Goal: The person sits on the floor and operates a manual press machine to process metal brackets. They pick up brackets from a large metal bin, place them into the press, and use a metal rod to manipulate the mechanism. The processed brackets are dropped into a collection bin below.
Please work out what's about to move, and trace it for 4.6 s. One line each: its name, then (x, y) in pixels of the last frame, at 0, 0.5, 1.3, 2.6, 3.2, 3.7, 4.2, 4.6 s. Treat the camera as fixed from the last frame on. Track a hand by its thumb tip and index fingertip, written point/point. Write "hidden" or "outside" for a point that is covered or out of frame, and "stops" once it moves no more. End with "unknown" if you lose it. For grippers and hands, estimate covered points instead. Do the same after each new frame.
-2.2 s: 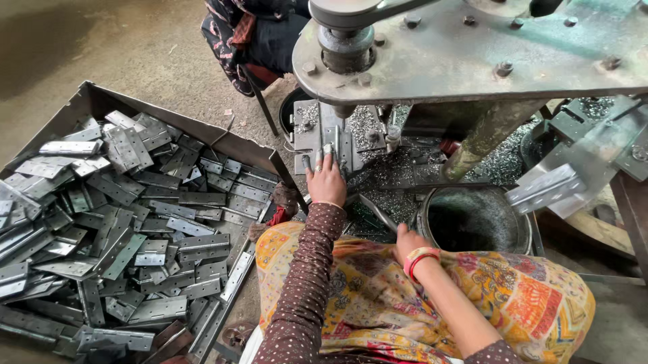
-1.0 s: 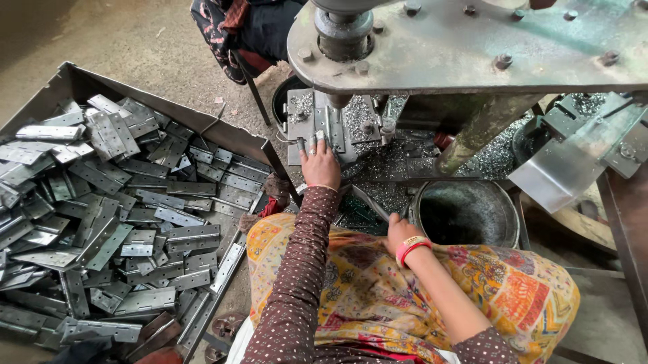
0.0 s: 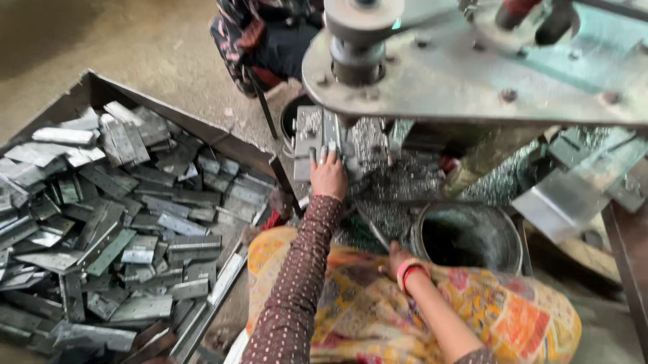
steel hinge bracket with holes: hidden hidden hidden (306, 162) (337, 166) (342, 167) (333, 161) (334, 155)
left hand: (340, 166)/(336, 158) (332, 154)/(332, 155) (196, 247)/(204, 231) (319, 183)/(300, 162) (340, 189)/(335, 179) (336, 193)/(334, 188) (323, 189)/(322, 181) (334, 181)/(332, 175)
right hand: (380, 271)/(396, 250) (384, 269)/(398, 252) (394, 246)/(403, 231) (390, 255)/(400, 238) (391, 262)/(400, 251) (391, 258)/(407, 247) (384, 276)/(399, 259) (385, 265)/(399, 248)

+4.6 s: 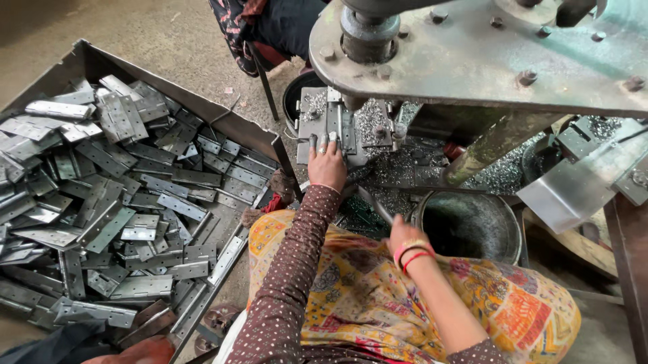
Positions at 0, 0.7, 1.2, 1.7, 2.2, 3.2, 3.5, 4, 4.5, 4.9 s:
steel hinge bracket with holes: (340, 129) (337, 120) (342, 112) (341, 112) (340, 113) (323, 141) (347, 142) (345, 139) (343, 130) (341, 117)
left hand: (339, 156)/(337, 150) (340, 147)/(340, 147) (339, 133)/(339, 136) (337, 133)/(337, 138) (338, 134)/(336, 134) (331, 154)/(314, 142) (349, 161)/(343, 147) (340, 162)/(337, 149) (341, 153)/(337, 137) (344, 142)/(343, 143)
right hand: (385, 241)/(399, 225) (381, 257)/(396, 235) (385, 250)/(402, 229) (383, 238)/(401, 222) (386, 242)/(401, 228) (386, 224)/(401, 217) (387, 226)/(402, 218) (386, 247)/(399, 232) (383, 252)/(397, 231) (386, 238)/(402, 223)

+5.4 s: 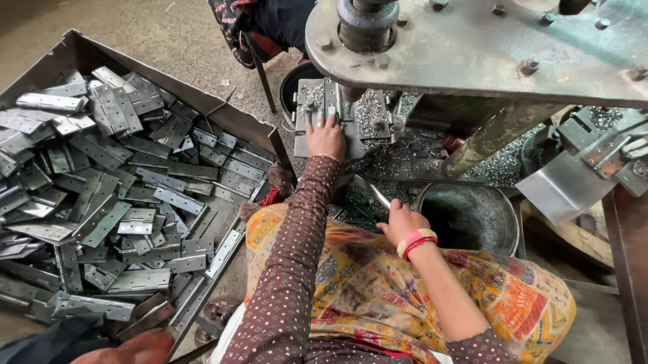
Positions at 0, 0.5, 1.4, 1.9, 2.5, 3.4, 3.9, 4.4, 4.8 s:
metal press lever handle: (378, 195) (377, 208) (387, 192) (389, 195) (384, 199) (385, 196) (376, 205) stops
steel hinge bracket with holes: hidden hidden (214, 220) (218, 174) (337, 144) (345, 132) (338, 118) (341, 109) (342, 100)
left hand: (339, 130)/(337, 133) (325, 142)/(325, 139) (214, 230)/(222, 222) (231, 188)/(237, 179) (337, 166)/(326, 145) (345, 158)/(340, 149) (338, 149)/(335, 147) (343, 138)/(341, 135) (339, 124)/(339, 124)
right hand: (382, 228)/(400, 213) (387, 241)/(398, 226) (393, 219)/(412, 205) (392, 221)/(411, 211) (387, 225)/(404, 214) (390, 225)/(406, 213) (387, 241)/(400, 222) stops

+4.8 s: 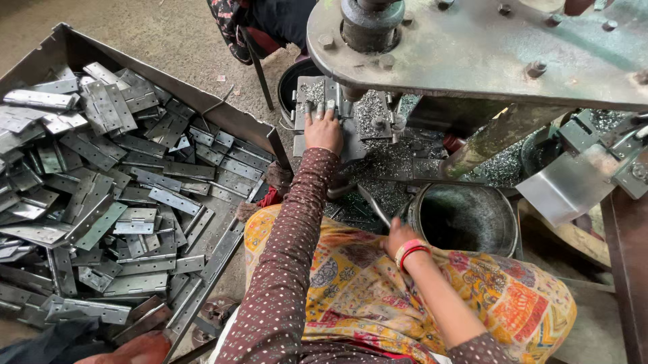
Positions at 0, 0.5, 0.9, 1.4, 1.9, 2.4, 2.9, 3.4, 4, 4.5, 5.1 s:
metal press lever handle: (375, 206) (376, 194) (372, 192) (376, 195) (370, 206) (373, 201) (377, 198) (375, 199) (379, 205) (387, 192) (386, 191)
steel hinge bracket with holes: (338, 100) (337, 124) (343, 152) (318, 133) (336, 130) (337, 119) (338, 113) (339, 105) (333, 95) stops
left hand: (335, 124)/(335, 124) (342, 160)/(338, 153) (349, 158)/(344, 159) (324, 158)/(308, 145) (334, 149)/(331, 136) (337, 142)/(332, 131) (337, 138)/(333, 128) (338, 138)/(337, 134) (315, 143)/(313, 131) (165, 242)/(154, 238) (179, 236)/(176, 237)
right hand: (381, 241)/(395, 224) (379, 217)/(396, 209) (381, 216)/(395, 208) (381, 217)/(396, 211) (382, 241)/(391, 229) (385, 235)/(398, 217) (383, 231)/(399, 218) (383, 234)/(400, 218) (384, 235)/(398, 221) (398, 216)/(414, 209) (396, 215)/(411, 205)

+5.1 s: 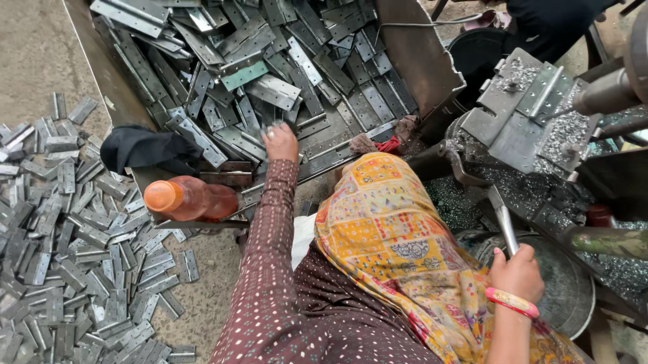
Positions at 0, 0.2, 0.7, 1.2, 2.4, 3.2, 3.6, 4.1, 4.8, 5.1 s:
metal press lever handle: (504, 221) (503, 221) (495, 228) (498, 230) (463, 230) (474, 228) (472, 232) (479, 232) (467, 230) (501, 223)
steel hinge bracket with holes: hidden (292, 137) (445, 101) (488, 137) (514, 128) (525, 114) (526, 108) (531, 107) (529, 106) (521, 122)
left hand: (282, 128)/(279, 127) (287, 142)/(283, 141) (427, 133)/(435, 123) (481, 167)/(493, 141) (500, 153)/(499, 144) (509, 148)/(506, 143) (509, 134)/(505, 133) (509, 135)/(504, 133) (514, 131)/(506, 131) (504, 158)/(497, 153)
right hand: (497, 249)/(521, 252) (494, 248)/(518, 251) (487, 252)/(506, 255) (487, 251)/(507, 257) (446, 264)/(472, 258) (460, 266)/(484, 261) (452, 266)/(479, 263) (461, 264)/(489, 261) (449, 262)/(474, 259) (488, 248)/(511, 254)

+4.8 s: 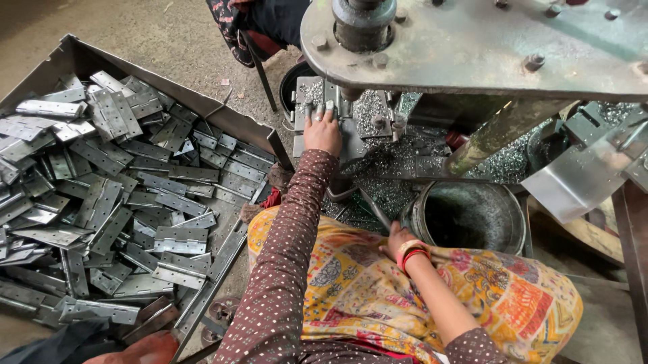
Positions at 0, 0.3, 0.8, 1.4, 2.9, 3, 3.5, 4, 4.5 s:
metal press lever handle: (376, 209) (380, 192) (377, 189) (382, 195) (375, 206) (377, 201) (382, 205) (390, 191) (399, 189)
steel hinge bracket with holes: (337, 101) (339, 117) (342, 138) (345, 138) (339, 108) (338, 102) (338, 97) stops
left hand: (335, 125)/(334, 127) (341, 148)/(338, 147) (343, 146)/(341, 146) (348, 161)/(341, 152) (342, 137)/(339, 128) (340, 135)/(338, 128) (340, 123)/(340, 121) (219, 202)/(215, 194) (180, 221)/(180, 212)
right hand: (381, 243)/(397, 227) (385, 216)/(403, 209) (387, 214)/(403, 206) (387, 216)/(403, 210) (383, 238)/(399, 221) (386, 239)/(400, 223) (387, 232)/(403, 227) (398, 214)/(418, 206) (407, 214)/(426, 205)

